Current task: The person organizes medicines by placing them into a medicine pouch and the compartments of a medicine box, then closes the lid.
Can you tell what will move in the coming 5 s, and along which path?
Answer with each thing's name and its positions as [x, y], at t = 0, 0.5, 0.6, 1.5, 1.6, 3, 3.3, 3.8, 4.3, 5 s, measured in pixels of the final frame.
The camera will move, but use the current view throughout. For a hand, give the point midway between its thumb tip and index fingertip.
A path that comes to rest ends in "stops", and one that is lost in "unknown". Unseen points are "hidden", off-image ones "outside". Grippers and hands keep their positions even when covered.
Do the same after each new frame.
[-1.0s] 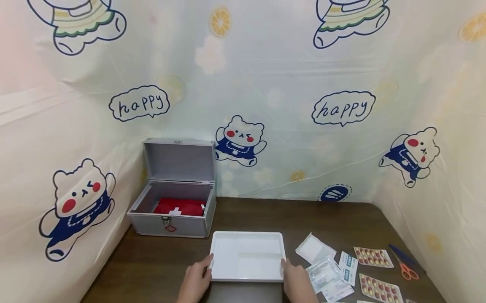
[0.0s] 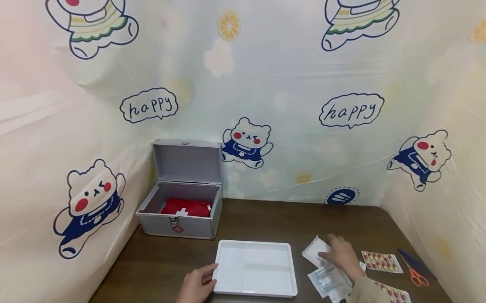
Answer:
white gauze packet: [316, 251] [315, 247] [315, 245] [316, 240] [313, 241] [236, 258] [234, 261] stops
right hand: [315, 248] [318, 246] [318, 242] [317, 235] [312, 236] [235, 250] [231, 253] [231, 255] [225, 277] [213, 285]

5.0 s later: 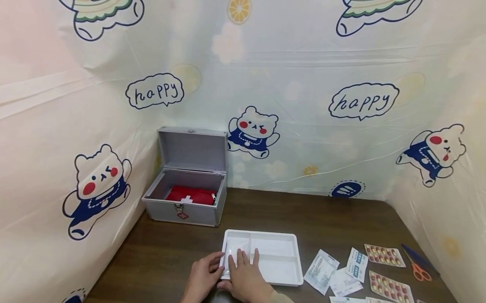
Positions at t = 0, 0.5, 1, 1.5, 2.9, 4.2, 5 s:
clear printed medical packet: [321, 271] [321, 271] [321, 271] [318, 273] [318, 257] [262, 249] [236, 253]
right hand: [217, 272] [220, 269] [276, 246] [314, 261] [318, 243] [259, 234] [232, 239]

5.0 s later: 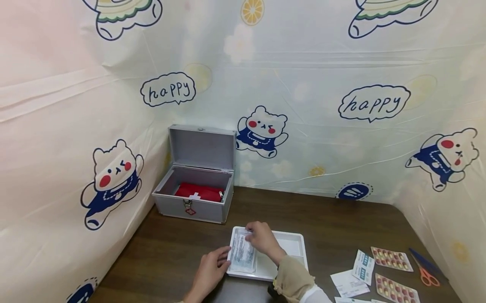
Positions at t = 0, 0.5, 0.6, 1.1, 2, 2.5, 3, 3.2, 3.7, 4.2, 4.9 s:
narrow white bandage strip: [352, 300] [352, 300] [352, 300] [352, 300] [352, 300] [342, 302] [338, 295] [337, 289] [318, 280] [287, 267] [253, 250]
right hand: [238, 237] [239, 240] [239, 239] [254, 240] [337, 286] outside [341, 298] [339, 288] [316, 278] [286, 262] [251, 249]

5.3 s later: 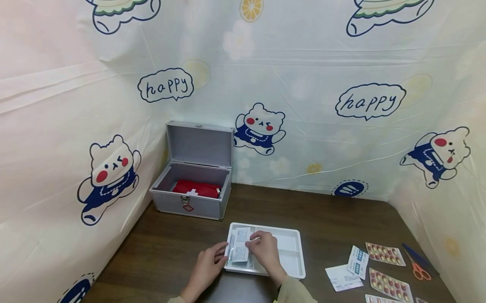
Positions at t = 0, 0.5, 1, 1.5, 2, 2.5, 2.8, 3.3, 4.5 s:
blue-labeled bandage strip: [358, 262] [358, 262] [358, 262] [358, 262] [358, 262] [356, 261] [357, 261] [357, 261] [320, 253]
right hand: [240, 243] [236, 246] [240, 246] [288, 242] [345, 251] [354, 258] [353, 257] [357, 253] [316, 242]

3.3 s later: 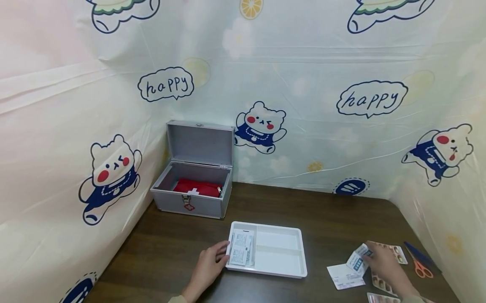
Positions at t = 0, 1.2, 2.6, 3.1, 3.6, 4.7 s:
blue-labeled bandage strip: [359, 259] [322, 252] [258, 242] [244, 246] [241, 249] [240, 249]
right hand: [359, 252] [317, 240] [259, 237] [246, 239] [242, 242] [334, 269]

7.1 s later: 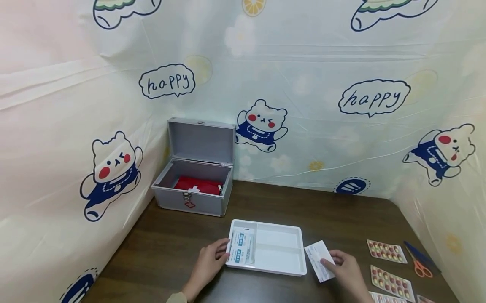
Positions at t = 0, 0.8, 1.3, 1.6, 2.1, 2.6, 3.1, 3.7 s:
wide white bandage strip: [321, 261] [300, 252] [281, 248] [270, 247] [257, 246] [250, 241] [246, 240] [242, 247]
right hand: [316, 260] [295, 251] [275, 247] [267, 243] [252, 243] [245, 241] [242, 241] [239, 247]

